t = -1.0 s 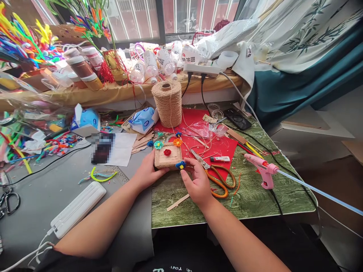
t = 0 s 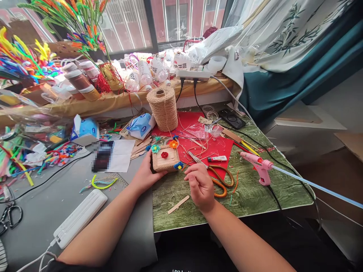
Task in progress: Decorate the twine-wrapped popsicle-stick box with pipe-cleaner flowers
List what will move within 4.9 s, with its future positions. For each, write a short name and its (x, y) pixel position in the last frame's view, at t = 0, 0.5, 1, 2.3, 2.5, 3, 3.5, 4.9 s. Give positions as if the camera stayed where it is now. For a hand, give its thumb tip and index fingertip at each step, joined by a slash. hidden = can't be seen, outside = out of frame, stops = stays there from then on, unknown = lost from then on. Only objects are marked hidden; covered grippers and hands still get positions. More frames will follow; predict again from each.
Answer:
twine-wrapped box with pipe-cleaner flowers: (166, 159) (168, 169) (167, 168) (173, 169) (173, 168) (170, 167) (169, 167) (171, 166)
left hand: (165, 171)/(152, 148) (165, 186)/(160, 156) (165, 182)/(161, 155) (171, 168)/(174, 158) (170, 166)/(173, 158) (169, 163)/(169, 159) (161, 158)/(163, 156) (165, 164)/(170, 161)
right hand: (192, 176)/(186, 182) (187, 174)/(185, 163) (182, 176)/(178, 163) (178, 181)/(182, 163) (178, 181)/(181, 163) (176, 182)/(182, 161) (179, 179)/(180, 161) (182, 178)/(180, 161)

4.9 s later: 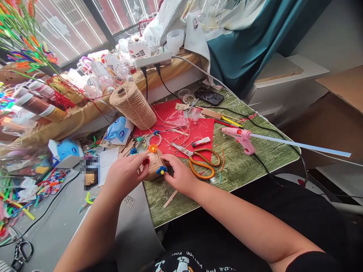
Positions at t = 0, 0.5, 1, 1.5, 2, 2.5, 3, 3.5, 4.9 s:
twine-wrapped box with pipe-cleaner flowers: (152, 165) (150, 165) (150, 164) (125, 156) (136, 160) (150, 165) (150, 165) (148, 166) (141, 159)
left hand: (146, 165)/(150, 160) (139, 170)/(135, 159) (153, 181)/(128, 153) (109, 168)/(111, 153) (127, 175)/(111, 154) (123, 171)/(115, 155) (103, 167)/(106, 162) (151, 180)/(127, 158) (128, 178)/(122, 166)
right hand: (166, 173)/(159, 158) (167, 174)/(161, 158) (166, 173)/(164, 157) (165, 170)/(161, 169) (171, 163)/(170, 150) (175, 160)/(171, 154) (173, 162)/(172, 156) (164, 172)/(163, 161) (163, 176)/(159, 166)

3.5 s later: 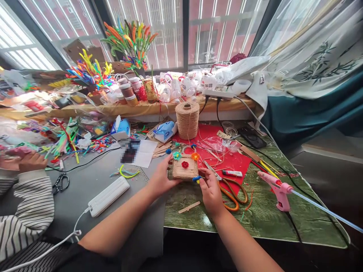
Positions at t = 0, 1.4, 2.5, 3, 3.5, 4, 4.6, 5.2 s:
twine-wrapped box with pipe-cleaner flowers: (185, 168) (183, 159) stops
orange-handled scissors: (225, 187) (225, 187) (225, 187) (225, 187) (225, 187) (225, 187) (225, 188) (232, 219)
wooden popsicle stick: hidden hidden hidden (163, 148) (182, 161) (201, 188) (198, 180) (206, 180)
left hand: (181, 181)/(172, 153) (166, 169)/(164, 157) (161, 153)/(161, 150) (159, 151)/(157, 152) (182, 167)/(180, 170) (200, 192)/(198, 195) (200, 185)/(195, 190) (208, 184)/(204, 193)
right hand: (200, 179)/(200, 170) (193, 182)/(192, 172) (198, 177)/(199, 166) (199, 177)/(200, 169) (209, 179)/(211, 169) (213, 192)/(210, 184) (234, 203)/(231, 189) (238, 222)/(222, 222)

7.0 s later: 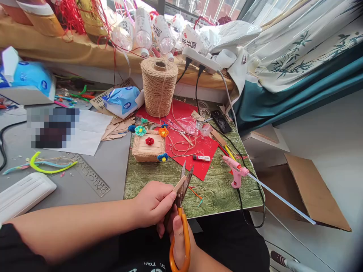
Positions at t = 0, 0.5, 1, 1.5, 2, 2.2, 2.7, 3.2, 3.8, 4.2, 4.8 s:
orange-handled scissors: hidden (178, 210) (178, 211) (181, 208) (189, 211) (185, 211) (177, 209) (176, 210) (175, 208) (173, 207) (176, 205)
wooden popsicle stick: (178, 186) (177, 184) (177, 184) (173, 181) (174, 175) (176, 179) (176, 180) (176, 179) (175, 179) stops
left hand: (176, 195)/(168, 210) (177, 193)/(171, 210) (176, 192)/(168, 208) (173, 188)/(162, 204) (172, 182)/(163, 195) (174, 186)/(166, 198) (175, 190)/(168, 201) (174, 188)/(167, 200) (173, 188)/(168, 200) (173, 188)/(169, 201) (172, 187)/(163, 198)

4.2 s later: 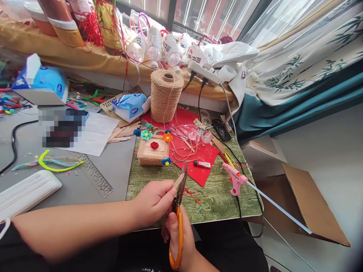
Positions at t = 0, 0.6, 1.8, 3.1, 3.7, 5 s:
twine-wrapped box with pipe-cleaner flowers: (153, 150) (153, 150) (153, 150) (153, 150) (153, 150) (161, 178)
orange-handled scissors: (177, 209) (180, 207) (221, 195) stops
wooden popsicle stick: (178, 182) (176, 181) (184, 190) (185, 190) (194, 209) (190, 171)
left hand: (176, 191)/(171, 204) (175, 190)/(166, 201) (181, 198)/(168, 205) (184, 201)/(177, 205) (170, 192)/(167, 189) (153, 183)/(160, 156)
right hand: (170, 213)/(164, 205) (175, 207)/(170, 211) (212, 184)/(210, 185) (191, 187)/(192, 183) (190, 213)/(190, 210) (195, 169)/(196, 172)

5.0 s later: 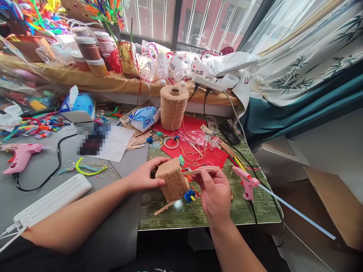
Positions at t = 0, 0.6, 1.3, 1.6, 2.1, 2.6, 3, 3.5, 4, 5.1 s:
wooden popsicle stick: (199, 172) (195, 171) (196, 169) (196, 169) (194, 169) (195, 170) (192, 172) (191, 173) (189, 172) (186, 173)
left hand: (166, 183)/(171, 160) (166, 187)/(170, 161) (167, 186)/(170, 161) (167, 187)/(171, 161) (167, 188)/(171, 161) (167, 195)/(171, 161) (167, 196)/(171, 161) (167, 194)/(171, 161) (166, 194)/(171, 161) (167, 189)/(170, 158)
right hand: (202, 170)/(204, 173) (198, 170)/(200, 172) (189, 169)/(191, 173) (188, 169)/(190, 172) (185, 170)/(188, 173) (188, 169)/(189, 169) (186, 171)/(188, 173) (196, 170)/(201, 170) (191, 169)/(195, 170) (183, 174)/(185, 171)

